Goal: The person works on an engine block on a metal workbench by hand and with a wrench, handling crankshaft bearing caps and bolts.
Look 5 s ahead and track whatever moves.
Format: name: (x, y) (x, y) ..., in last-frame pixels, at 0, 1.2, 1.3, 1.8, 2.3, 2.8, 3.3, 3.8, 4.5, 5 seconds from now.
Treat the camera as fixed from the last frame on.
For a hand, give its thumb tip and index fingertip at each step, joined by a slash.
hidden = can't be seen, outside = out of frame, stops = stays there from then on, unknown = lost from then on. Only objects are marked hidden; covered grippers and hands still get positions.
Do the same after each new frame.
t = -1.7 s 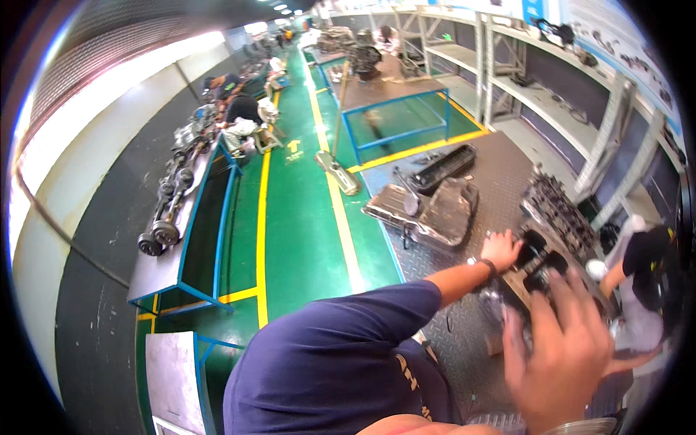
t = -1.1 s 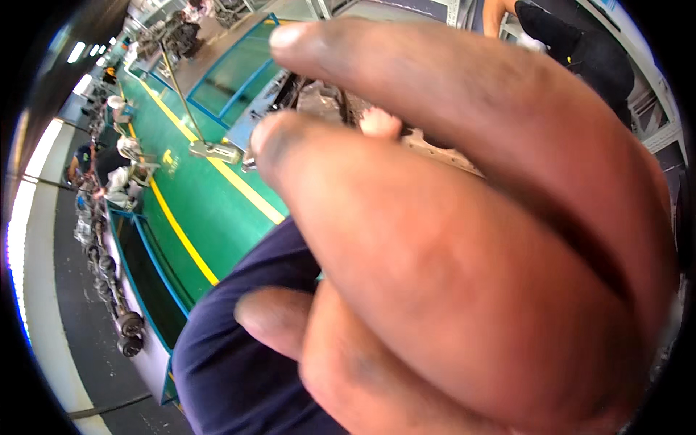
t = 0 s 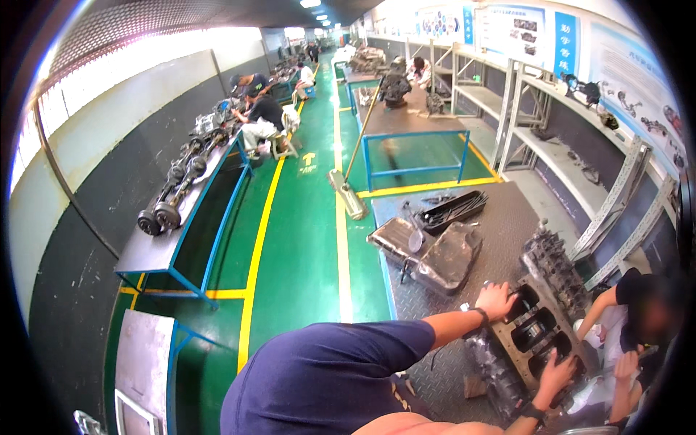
right hand: (555, 355)/(574, 353) (541, 361)/(559, 363) stops

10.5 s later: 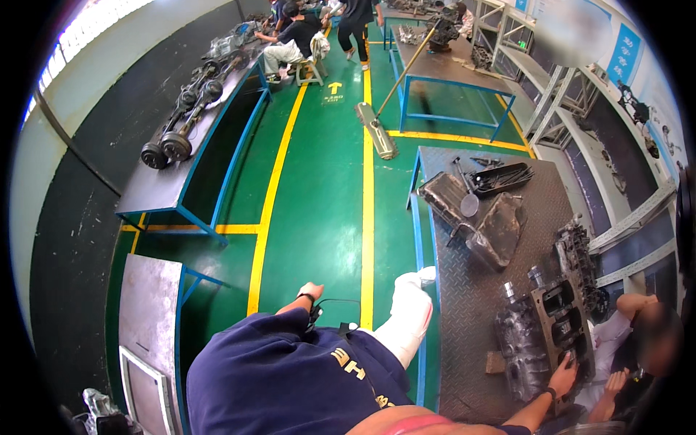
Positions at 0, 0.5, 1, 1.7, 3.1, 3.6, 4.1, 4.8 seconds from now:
left hand: (322, 285)/(312, 290) (324, 291)/(315, 292) (325, 283)/(320, 287) (331, 282)/(324, 286) (336, 285)/(330, 288) (331, 290)/(328, 290) (341, 296)/(334, 298) (340, 295)/(337, 295)

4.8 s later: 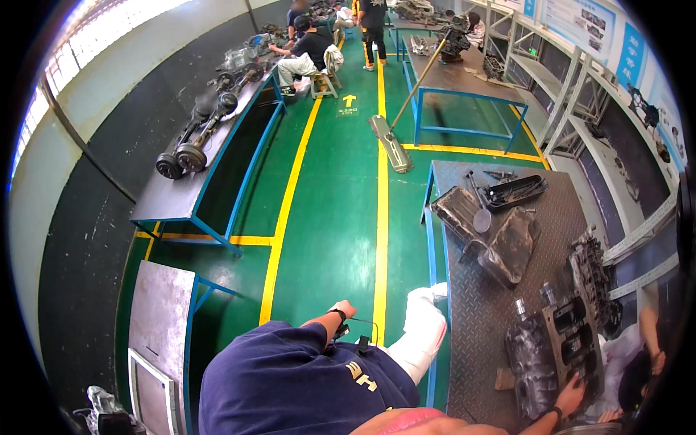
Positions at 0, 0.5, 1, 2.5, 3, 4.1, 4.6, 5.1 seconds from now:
left hand: (351, 310)/(348, 309) (346, 313)/(342, 313) (344, 305)/(339, 310) (356, 305)/(351, 305) (363, 309)/(356, 311) (357, 314)/(354, 312) (452, 290)/(446, 287) (557, 304)/(557, 295)

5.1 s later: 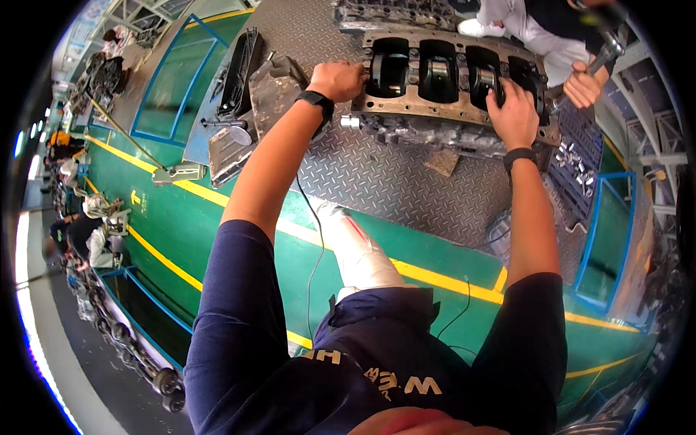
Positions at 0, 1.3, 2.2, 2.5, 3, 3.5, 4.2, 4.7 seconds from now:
left hand: (367, 76)/(358, 70) (418, 80)/(406, 82) (430, 77)/(411, 73) (447, 79)/(432, 69) (453, 90)/(438, 76) (445, 90)/(431, 75) (433, 93)/(425, 74) (428, 98)/(422, 80)
right hand: (494, 91)/(504, 79) (492, 92)/(503, 81) (488, 93)/(502, 86) (488, 93)/(501, 86) (488, 93)/(501, 90) (494, 94)/(504, 88) (525, 59)/(525, 46) (518, 61)/(519, 55)

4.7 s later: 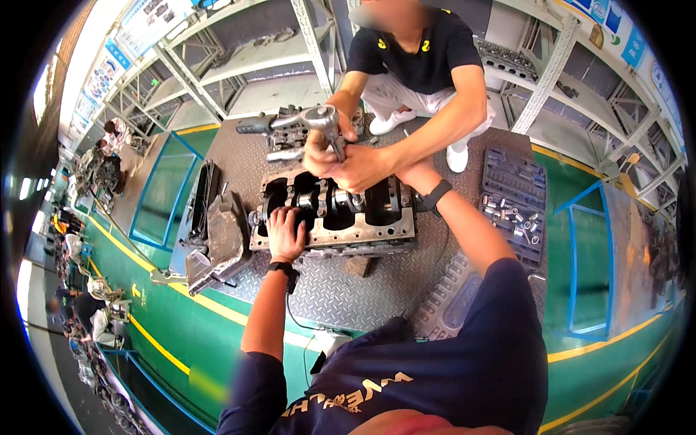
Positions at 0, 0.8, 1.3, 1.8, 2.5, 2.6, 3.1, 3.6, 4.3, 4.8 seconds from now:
left hand: (303, 224)/(297, 210) (280, 223)/(279, 216) (260, 316)/(261, 320) (271, 357)/(278, 358) (284, 375)/(290, 377) (289, 375)/(295, 377) (293, 374)/(303, 378) (284, 375)/(294, 379) (283, 370)/(292, 373) (275, 360)/(281, 363)
right hand: (388, 153)/(393, 145) (388, 153)/(389, 142) (393, 154)/(397, 146) (387, 139)/(383, 134) (396, 159)/(398, 141) (401, 160)/(404, 142) (416, 153)/(416, 140) (393, 157)/(398, 141) (398, 155)/(400, 130) (394, 166)/(407, 162)

